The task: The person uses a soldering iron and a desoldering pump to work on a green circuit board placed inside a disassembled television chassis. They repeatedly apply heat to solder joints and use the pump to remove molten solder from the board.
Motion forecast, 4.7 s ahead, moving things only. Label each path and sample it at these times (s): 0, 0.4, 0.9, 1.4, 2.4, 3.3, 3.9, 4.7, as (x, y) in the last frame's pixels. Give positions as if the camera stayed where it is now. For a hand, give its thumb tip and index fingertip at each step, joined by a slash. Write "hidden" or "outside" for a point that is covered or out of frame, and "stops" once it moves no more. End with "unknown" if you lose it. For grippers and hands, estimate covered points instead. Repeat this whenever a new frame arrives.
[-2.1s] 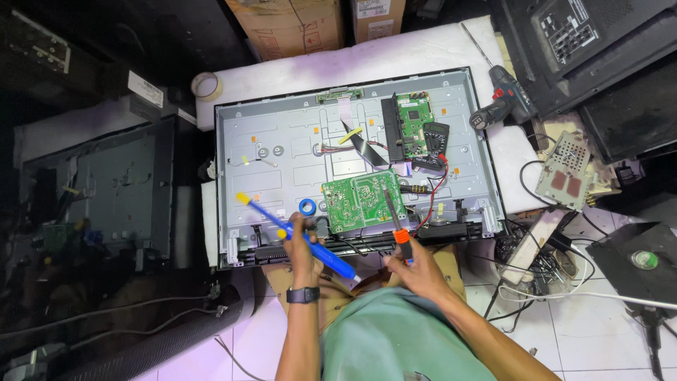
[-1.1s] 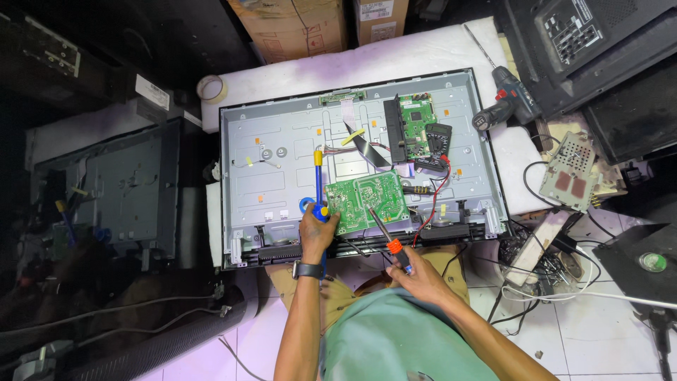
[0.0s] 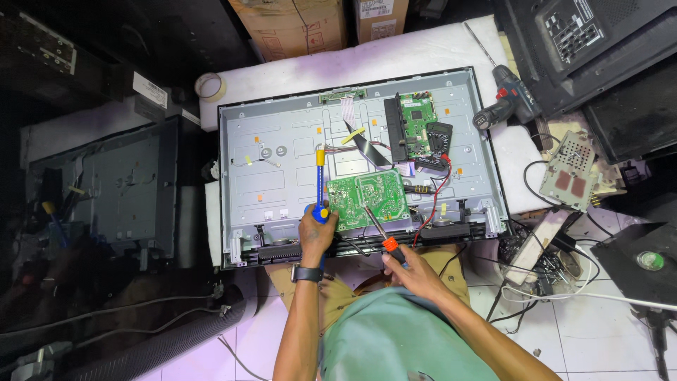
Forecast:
blue and yellow desoldering pump: (320, 212) (318, 216) (322, 219) (322, 218) (323, 219) (324, 220) (357, 284) (365, 291)
soldering iron with orange collar: (390, 244) (381, 239) (377, 231) (370, 236) (385, 221) (383, 229) (397, 207) (396, 216)
left hand: (337, 216)/(328, 208) (337, 219)/(327, 211) (340, 222)/(330, 214) (339, 222)/(329, 213) (338, 226)/(327, 216) (339, 227)/(327, 216) (356, 295)/(354, 280) (369, 296)/(367, 283)
right hand: (383, 257)/(388, 263) (385, 242)/(385, 257) (378, 239)/(380, 254) (369, 243)/(376, 260) (388, 229)/(393, 231) (386, 239)/(388, 239) (400, 218)/(392, 219) (400, 223)/(395, 233)

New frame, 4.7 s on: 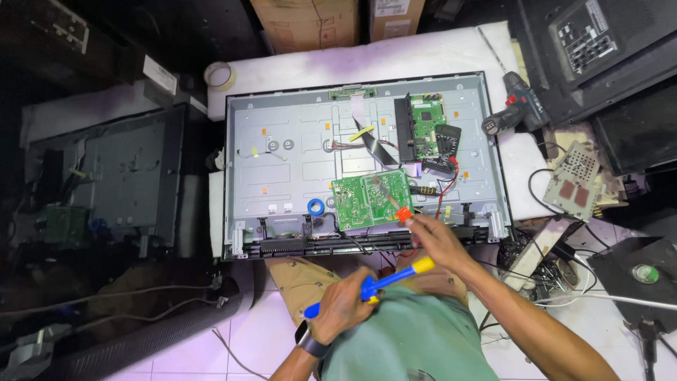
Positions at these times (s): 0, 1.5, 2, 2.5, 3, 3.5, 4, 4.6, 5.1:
blue and yellow desoldering pump: (369, 288) (328, 219) (327, 218) (325, 219) (329, 206) stops
soldering iron with orange collar: (404, 215) (390, 223) stops
left hand: (373, 293)/(372, 280) (344, 224)/(329, 214) (344, 223)/(331, 213) (343, 220)/(329, 212) (344, 208)/(333, 204) (344, 208)/(332, 203) (345, 209)/(335, 202) stops
right hand: (408, 222)/(402, 232) (395, 232)/(394, 229) (398, 228)/(397, 226) (397, 227)/(396, 228) (396, 228)/(396, 228) (396, 226)/(395, 227) (395, 225)/(395, 224) stops

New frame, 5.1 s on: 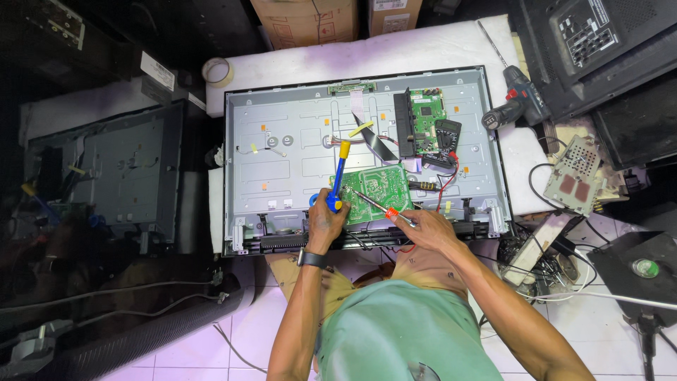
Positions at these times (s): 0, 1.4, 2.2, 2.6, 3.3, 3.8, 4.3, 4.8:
blue and yellow desoldering pump: (333, 201) (334, 199) (323, 220) (326, 219) (327, 221) (327, 221) (323, 224) (330, 262)
left hand: (347, 206)/(337, 199) (347, 203)/(336, 196) (343, 224)/(327, 217) (342, 226)/(326, 214) (341, 225)/(326, 214) (341, 225)/(326, 214) (337, 224)/(325, 217) (339, 274)/(335, 255)

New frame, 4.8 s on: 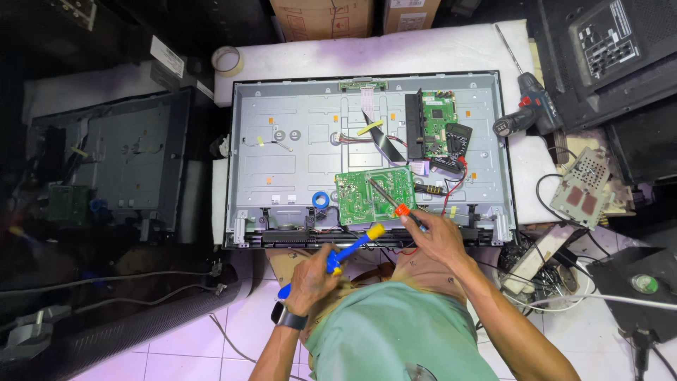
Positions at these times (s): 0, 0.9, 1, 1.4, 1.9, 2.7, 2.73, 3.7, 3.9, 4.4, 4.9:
blue and yellow desoldering pump: (333, 260) (379, 280) (375, 274) (314, 220) (316, 201) (319, 206) stops
soldering iron with orange collar: (402, 211) (394, 215) (412, 201) (398, 219) stops
left hand: (342, 273)/(338, 254) (413, 297)/(395, 266) (400, 296)/(379, 273) (333, 223)/(318, 206) (335, 204)/(317, 188) (340, 208)/(321, 193) stops
right hand: (407, 220)/(407, 217) (401, 219)/(391, 220) (411, 210)/(404, 212) (400, 223)/(402, 225) (397, 224)/(399, 225) (395, 227)/(395, 228) (394, 227)/(394, 229) (397, 227)/(398, 227) (394, 229)/(396, 227) (401, 223)/(403, 219) (397, 227)/(400, 224)

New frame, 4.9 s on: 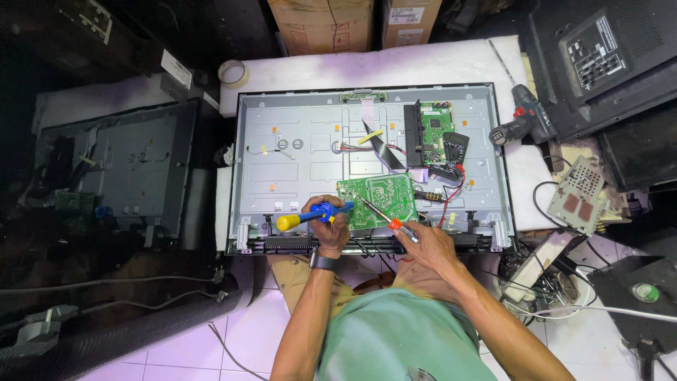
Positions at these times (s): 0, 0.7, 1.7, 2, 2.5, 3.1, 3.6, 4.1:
blue and yellow desoldering pump: (322, 212) (313, 200) (348, 199) (330, 199) (333, 212) (339, 219) (327, 224) (337, 219)
soldering iron with orange collar: (396, 224) (396, 223) (407, 220) (421, 225) (425, 216) (411, 222) (406, 225) (385, 213)
left hand: (342, 213)/(324, 200) (331, 201)/(314, 187) (370, 201)/(354, 187) (357, 194)/(339, 183) (356, 221)/(335, 209) (352, 231)/(337, 217) (345, 234)/(331, 219) (355, 226)/(347, 212)
right hand: (398, 231)/(400, 229) (399, 230)/(400, 229) (410, 227)/(410, 226) (424, 231)/(424, 230) (423, 225)/(425, 226) (410, 232)/(416, 229) (406, 235)/(412, 232) (379, 234)/(388, 226)

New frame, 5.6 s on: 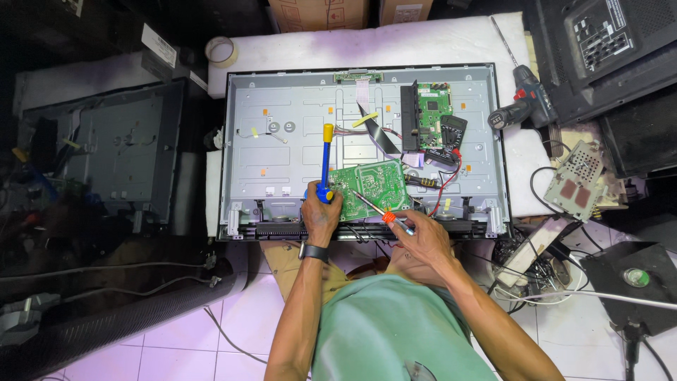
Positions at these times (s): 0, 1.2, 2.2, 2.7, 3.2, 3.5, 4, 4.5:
blue and yellow desoldering pump: (325, 192) (327, 191) (327, 198) (332, 195) (332, 195) (325, 206) (332, 196) (330, 198)
left hand: (336, 195)/(326, 187) (338, 195)/(327, 188) (338, 201)/(327, 193) (343, 199)/(331, 190) (341, 200)/(332, 191) (338, 212)/(326, 201) (347, 203)/(334, 190) (347, 205)/(330, 189)

